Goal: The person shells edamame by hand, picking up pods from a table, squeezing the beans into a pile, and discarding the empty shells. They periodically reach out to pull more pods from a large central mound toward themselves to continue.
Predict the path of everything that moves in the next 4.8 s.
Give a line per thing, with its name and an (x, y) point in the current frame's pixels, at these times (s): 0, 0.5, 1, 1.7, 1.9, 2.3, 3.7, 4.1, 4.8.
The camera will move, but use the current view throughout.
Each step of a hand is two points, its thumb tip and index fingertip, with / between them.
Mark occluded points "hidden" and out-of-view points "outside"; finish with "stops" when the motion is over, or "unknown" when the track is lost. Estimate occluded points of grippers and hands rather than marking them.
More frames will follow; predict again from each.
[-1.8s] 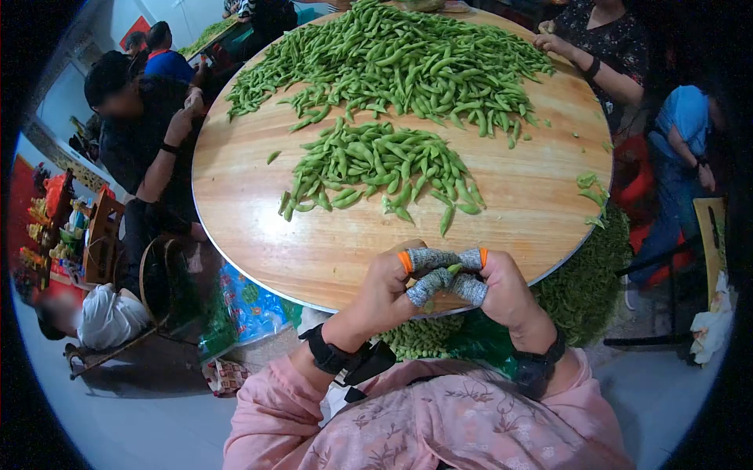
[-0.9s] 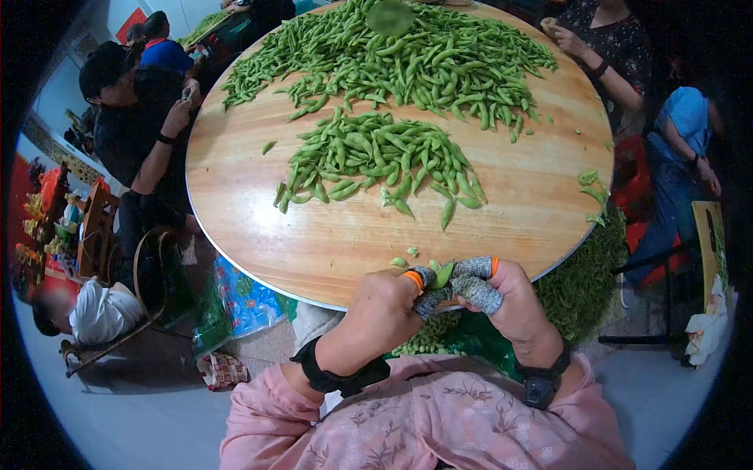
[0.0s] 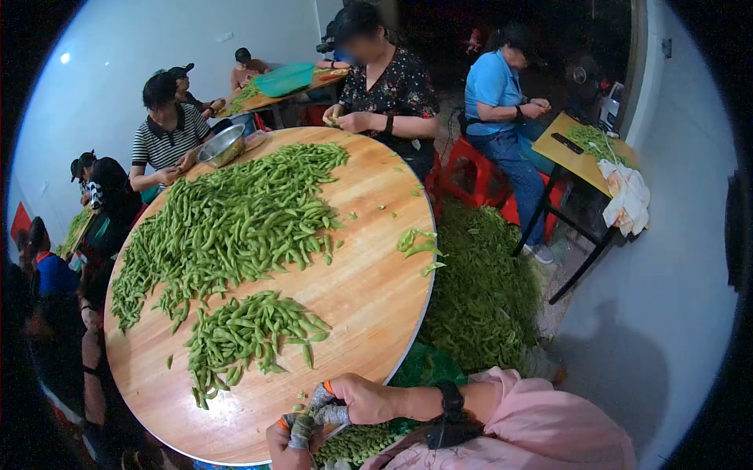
green edamame pod: (306, 412) (406, 344) hidden hidden hidden hidden hidden hidden hidden
green edamame pod: (308, 355) (308, 355) (319, 371) (336, 394) (334, 396) (338, 395) (337, 405) stops
left hand: (298, 419)/(311, 427) (304, 419)/(295, 402) (298, 359)/(292, 352) (299, 409)/(300, 398) (317, 412)/(323, 413) (320, 418)/(320, 411) (322, 420)/(327, 424) (321, 420)/(325, 421) (319, 420)/(326, 415)
right hand: (324, 424)/(320, 418) (412, 340)/(402, 335) (426, 326)/(416, 315) (335, 396)/(326, 392) (335, 396)/(320, 390) (332, 402)/(328, 405) (328, 412)/(319, 409) stops

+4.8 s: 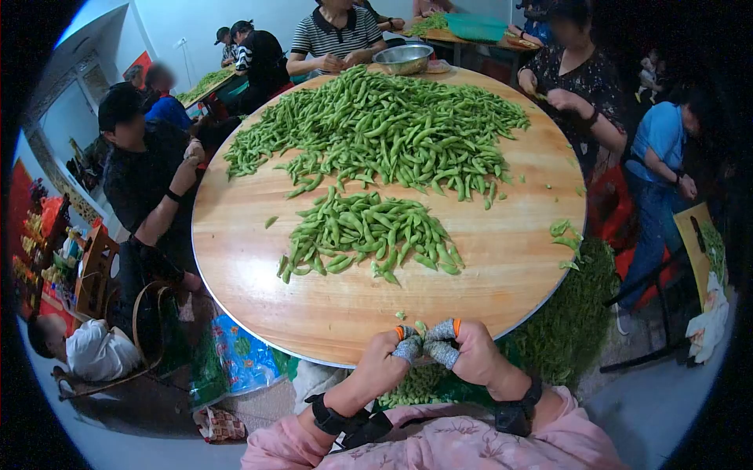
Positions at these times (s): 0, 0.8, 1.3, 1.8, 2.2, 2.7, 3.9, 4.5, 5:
bunch of green edamame pods: (453, 167) (453, 167) (439, 165) (373, 201) (374, 188) (352, 195) (349, 210) stops
green edamame pod: hidden hidden hidden hidden hidden hidden (397, 329) (404, 350) (413, 363)
left hand: (410, 349)/(420, 348) (394, 349)/(404, 327) (398, 345)/(404, 325) (394, 344)/(392, 325) (398, 344)/(401, 329) (400, 339)/(398, 326) (396, 339)/(394, 329) (394, 356)/(398, 346) (412, 369)/(411, 361)
right hand: (432, 349)/(424, 343) (520, 221)/(526, 206) (462, 159)/(462, 146) (387, 196)/(383, 185) (393, 157)/(391, 147) (364, 158)/(364, 148) (396, 337)/(393, 320) (411, 365)/(407, 351) (420, 376)/(415, 362)

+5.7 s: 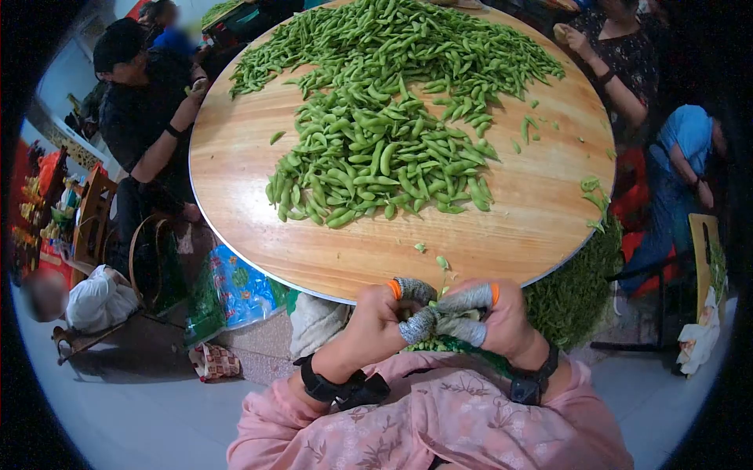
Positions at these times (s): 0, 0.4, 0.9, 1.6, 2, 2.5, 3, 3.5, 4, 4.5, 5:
green edamame pod: (435, 307) (452, 292) (452, 295) (440, 293) (447, 297) (453, 298) (451, 298) (447, 302) (452, 295) (469, 301) (458, 292)
left hand: (432, 315)/(434, 303) (437, 306)/(438, 297) (431, 311)/(436, 302) (423, 309)/(424, 300) (426, 316)/(431, 305) (431, 314)/(432, 301) (437, 307)/(434, 296) (438, 312)/(436, 304) (441, 299)/(444, 293) (458, 305)/(457, 298) (451, 294)/(452, 289)
right hand: (444, 329)/(444, 307) (462, 300)/(451, 284) (452, 311)/(442, 292) (442, 315)/(432, 306) (453, 307)/(443, 299) (452, 310)/(445, 298) (456, 308)/(446, 297) (452, 308)/(445, 304) (453, 302)/(445, 294) (478, 290)/(468, 295) (464, 302)/(458, 288)

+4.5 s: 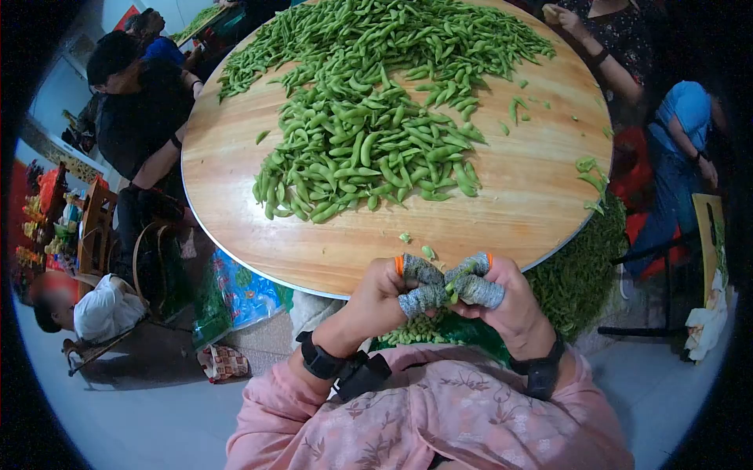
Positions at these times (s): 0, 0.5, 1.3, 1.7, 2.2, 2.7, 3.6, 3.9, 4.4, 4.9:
plump green edamame pod: hidden hidden hidden hidden hidden hidden (449, 272) (439, 275) (440, 280) (436, 286)
left hand: (440, 297)/(439, 289) (433, 285)/(435, 280) (429, 313)/(443, 295) (484, 193)/(474, 178) (422, 235)/(422, 228) (442, 197)/(440, 190) (421, 306)/(426, 287) (412, 308)/(416, 286) (406, 306)/(415, 286) (406, 311)/(409, 293)
right hand: (461, 280)/(451, 286) (447, 293)/(440, 278) (577, 296)/(580, 289) (558, 298)/(562, 295) (532, 291)/(528, 279) (505, 261)/(504, 242) (468, 275)/(461, 251) (463, 282)/(451, 276) (458, 284)/(442, 282) (454, 285)/(440, 285)

